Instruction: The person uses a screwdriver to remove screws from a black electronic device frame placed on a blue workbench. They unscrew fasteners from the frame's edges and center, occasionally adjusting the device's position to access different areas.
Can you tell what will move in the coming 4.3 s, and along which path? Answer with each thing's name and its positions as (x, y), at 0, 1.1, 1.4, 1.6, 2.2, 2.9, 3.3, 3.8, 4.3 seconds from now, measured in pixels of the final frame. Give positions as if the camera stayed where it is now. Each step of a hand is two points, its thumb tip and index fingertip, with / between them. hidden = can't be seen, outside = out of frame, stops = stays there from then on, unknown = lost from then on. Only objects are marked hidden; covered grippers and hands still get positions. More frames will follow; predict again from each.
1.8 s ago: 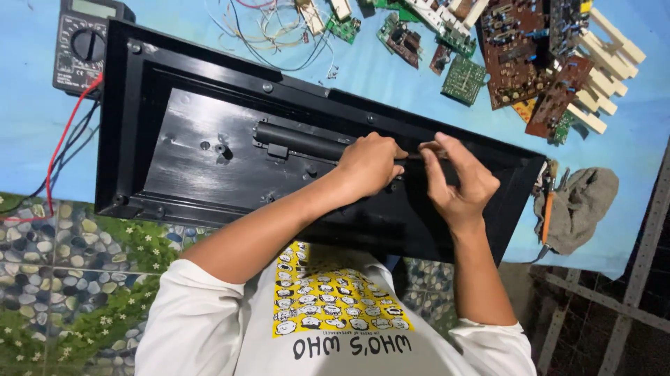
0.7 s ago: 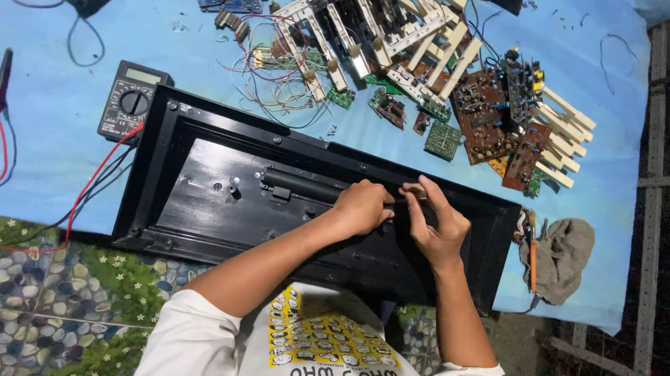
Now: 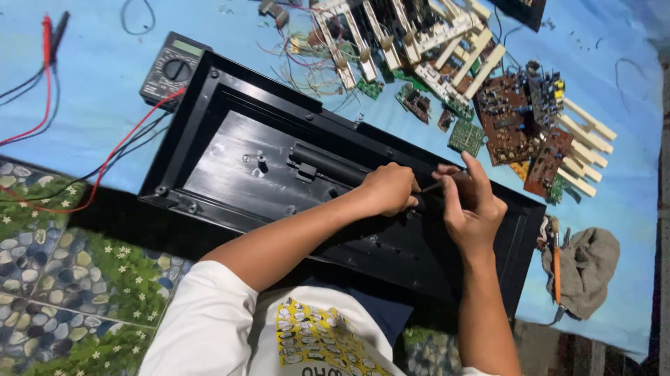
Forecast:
screwdriver with brown handle and metal cap: (444, 182) (417, 92) (381, 105) (375, 111) (364, 115) (367, 112) (386, 104) (378, 170) (376, 183)
left hand: (414, 203)/(410, 196) (377, 194)/(382, 177) (338, 196)/(338, 164) (336, 198)/(325, 164) (334, 203)/(330, 171) stops
right hand: (445, 175)/(460, 153) (409, 104)/(409, 86) (371, 118)/(372, 106) (366, 126)/(367, 115) (356, 128)/(352, 119) (359, 124)/(364, 121) (377, 117)/(382, 108) (376, 179)/(367, 171) (376, 189)/(366, 185)

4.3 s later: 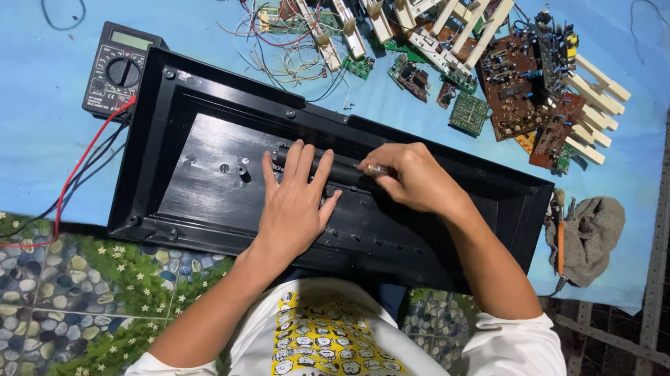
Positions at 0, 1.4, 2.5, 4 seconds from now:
screwdriver with brown handle and metal cap: (377, 169) (385, 168) (388, 158) (387, 159)
right hand: (378, 176)/(366, 171) (377, 170)/(370, 164) (372, 166)/(378, 164) (374, 167)/(382, 166)

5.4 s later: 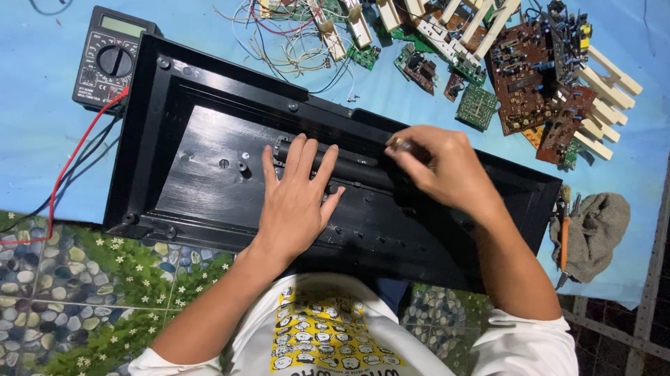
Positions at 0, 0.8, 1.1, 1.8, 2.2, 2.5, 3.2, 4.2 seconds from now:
right hand: (399, 157)/(393, 147) (397, 148)/(396, 137) (394, 149)/(395, 138) (391, 160)/(387, 148) (388, 151)/(387, 142) (387, 147)/(387, 129) (382, 153)/(395, 147) (381, 151)/(393, 148)

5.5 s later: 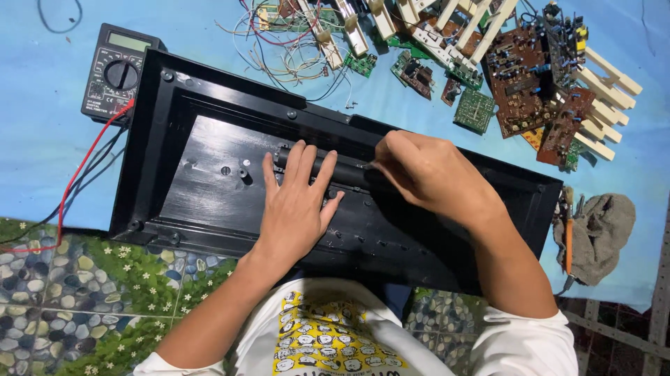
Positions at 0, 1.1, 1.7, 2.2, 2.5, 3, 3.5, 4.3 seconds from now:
screwdriver with brown handle and metal cap: (380, 162) (379, 161) (427, 45) (363, 85) (358, 95) (366, 85) (310, 156) (298, 158)
left hand: (338, 189)/(333, 155) (338, 190)/(333, 154) (339, 197)/(329, 155) (326, 229)/(318, 180) (263, 208)/(240, 166) (265, 201)/(242, 164) (258, 201)/(240, 167) (255, 200)/(240, 168)
right hand: (379, 161)/(390, 161) (378, 159)/(386, 158) (407, 49)/(397, 53) (363, 99)/(358, 85) (353, 110)/(351, 102) (356, 95)/(356, 89) (310, 163)/(294, 154) (296, 156)/(280, 148)

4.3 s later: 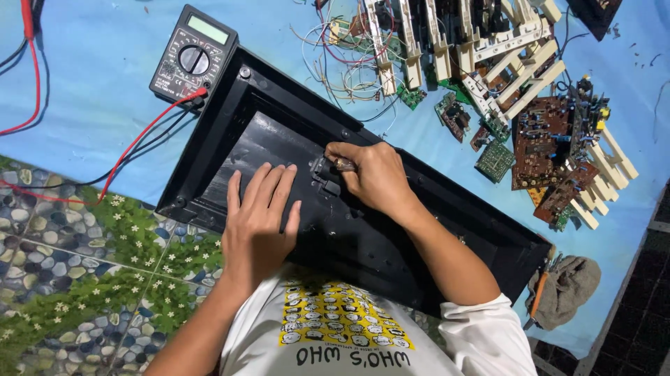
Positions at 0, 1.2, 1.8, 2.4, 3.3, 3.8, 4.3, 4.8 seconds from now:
screwdriver with brown handle and metal cap: (343, 164) (352, 167) (354, 168) (355, 168) (385, 142) (363, 147) stops
right hand: (342, 161)/(328, 150) (353, 169)/(331, 154) (353, 173)/(333, 152) (355, 177)/(335, 152) (369, 146)/(366, 128) (354, 150)/(355, 122) stops

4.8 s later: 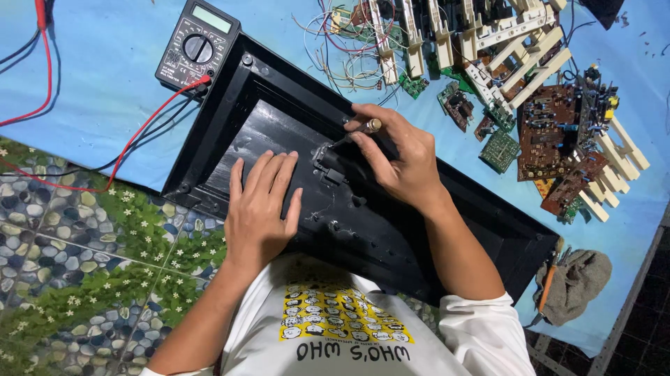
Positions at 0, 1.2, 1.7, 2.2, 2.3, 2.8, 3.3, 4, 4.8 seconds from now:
screwdriver with brown handle and metal cap: (363, 129) (375, 123) (376, 129) (356, 137) (356, 136) (342, 141) (348, 134) (342, 136) (339, 141)
right hand: (353, 132)/(354, 105) (367, 118)/(381, 108) (365, 121)/(384, 111) (344, 131)/(358, 125) (343, 133)/(363, 133) (343, 141)/(353, 135) (341, 135)/(354, 127) (340, 139)/(350, 128) (344, 140)/(349, 132)

